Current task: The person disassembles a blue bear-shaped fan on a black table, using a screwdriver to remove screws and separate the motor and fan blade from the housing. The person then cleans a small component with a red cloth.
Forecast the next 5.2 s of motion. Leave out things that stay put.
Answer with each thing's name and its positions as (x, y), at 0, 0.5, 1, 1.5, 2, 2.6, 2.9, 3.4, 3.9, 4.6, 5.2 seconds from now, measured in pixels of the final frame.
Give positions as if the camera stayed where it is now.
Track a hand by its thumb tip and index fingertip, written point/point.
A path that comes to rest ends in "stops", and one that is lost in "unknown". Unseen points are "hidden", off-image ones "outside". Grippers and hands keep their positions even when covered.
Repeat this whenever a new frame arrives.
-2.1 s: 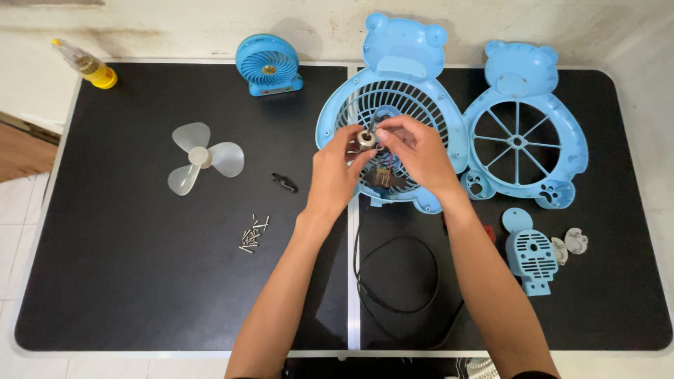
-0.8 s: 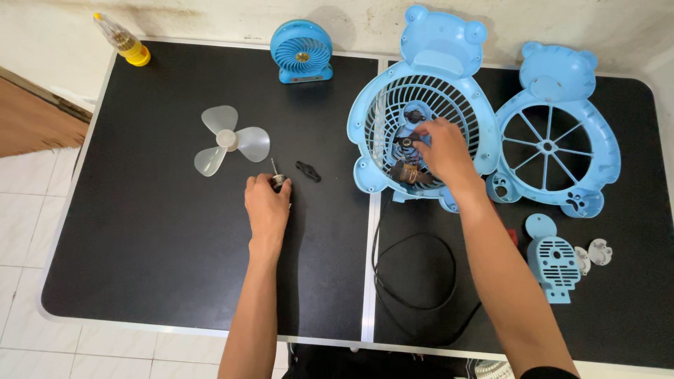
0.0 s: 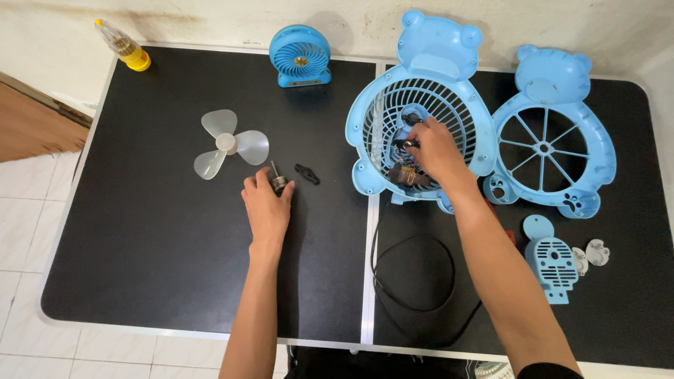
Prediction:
metal motor rotor with shaft: (279, 183) (282, 182) (291, 183) (293, 176) stops
black bracket with metal bearing: (410, 144) (415, 138) (413, 138) (364, 189) (341, 199) (313, 200) (310, 199) (310, 196) stops
left hand: (292, 186)/(266, 168) (295, 187)/(275, 170) (308, 179)/(301, 168) (356, 204)/(349, 174) (339, 203)/(337, 191) (312, 200)/(304, 193) (306, 203)/(300, 193) (319, 213)/(314, 204) (325, 215)/(322, 206) (325, 215)/(319, 204) (328, 219)/(323, 207)
right hand: (410, 152)/(411, 139) (419, 139)/(422, 135) (421, 143)/(417, 134) (375, 195)/(371, 185) (359, 209)/(355, 199) (332, 225)/(332, 214) (320, 222)/(320, 204) (317, 185)/(315, 168) (318, 185)/(321, 177) (349, 228)/(350, 213) (456, 186)/(461, 172)

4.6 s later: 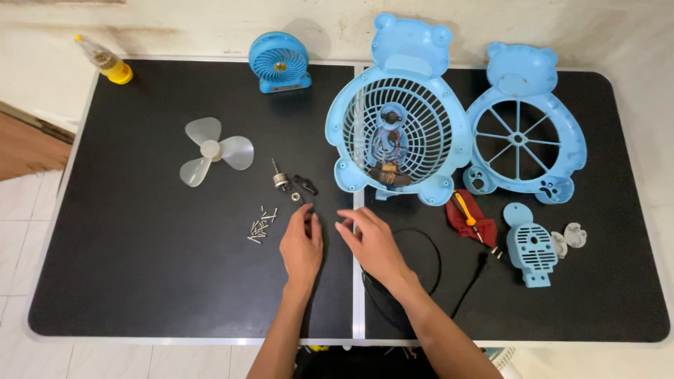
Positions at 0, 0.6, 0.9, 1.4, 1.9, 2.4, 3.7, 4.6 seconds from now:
yellow and black screwdriver: (468, 216) (468, 216) (468, 216) (467, 199) (492, 182) (483, 112) (425, 88) (422, 92)
left hand: (315, 217)/(309, 206) (318, 221)/(313, 209) (340, 220)/(337, 208) (398, 174)/(399, 155) (416, 187)/(410, 165) (375, 108)/(367, 79) (386, 151)/(389, 127) (385, 161)/(389, 131)
right hand: (339, 228)/(339, 214) (440, 182)/(444, 168) (478, 178)/(484, 167) (461, 206)/(468, 193) (481, 190)/(493, 173) (474, 115)/(498, 82) (422, 88)/(437, 68) (419, 92)/(430, 72)

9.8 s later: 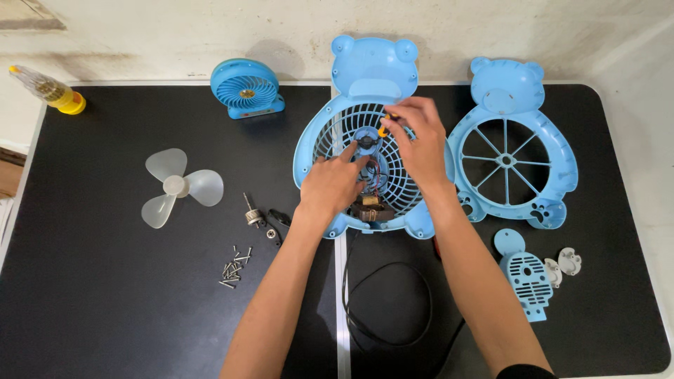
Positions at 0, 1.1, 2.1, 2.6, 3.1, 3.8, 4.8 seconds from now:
yellow and black screwdriver: (386, 128) (389, 129) (390, 126) (392, 127) (385, 125) (376, 129) (370, 130)

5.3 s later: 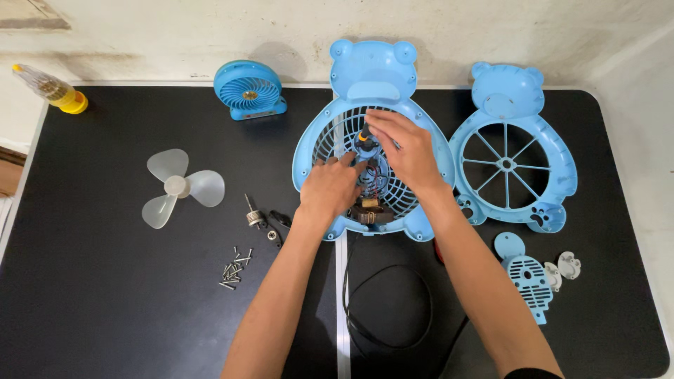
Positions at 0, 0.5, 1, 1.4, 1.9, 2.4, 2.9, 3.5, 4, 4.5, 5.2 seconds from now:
right hand: (373, 133)/(369, 118) (367, 133)/(369, 121) (365, 135)/(368, 126) (370, 129)/(370, 116) (361, 124)/(358, 109) (369, 117)/(363, 105) (364, 121)/(366, 106) (371, 117)/(367, 103) (366, 123)/(371, 112) (372, 117)/(369, 105) (368, 122)/(370, 108)

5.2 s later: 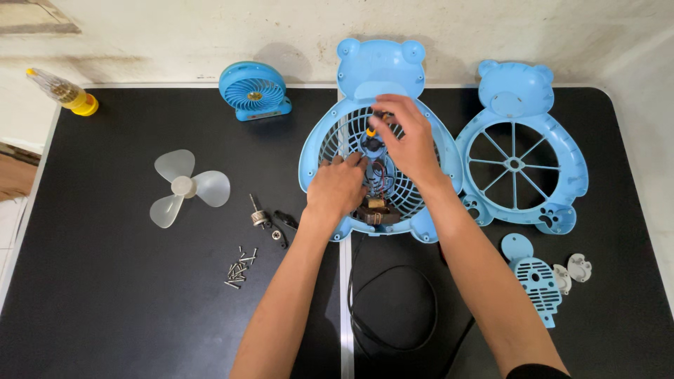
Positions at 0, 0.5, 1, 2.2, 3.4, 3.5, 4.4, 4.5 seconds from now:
black plastic bracket: (374, 144) (374, 144) (374, 144) (374, 144) (367, 143) (367, 144) (382, 190) (383, 195)
left hand: (363, 192)/(362, 160) (364, 191)/(362, 162) (366, 192)/(364, 162) (365, 191)/(361, 163) (364, 174)/(359, 168) (361, 164)/(360, 160) (384, 201)/(384, 177) (385, 207)/(386, 184)
right hand: (374, 122)/(376, 107) (377, 121)/(374, 111) (390, 111)/(390, 104) (375, 157)/(375, 138) (371, 146)/(376, 140) (370, 145)/(375, 138) (388, 196)/(392, 187) (388, 200)/(392, 194)

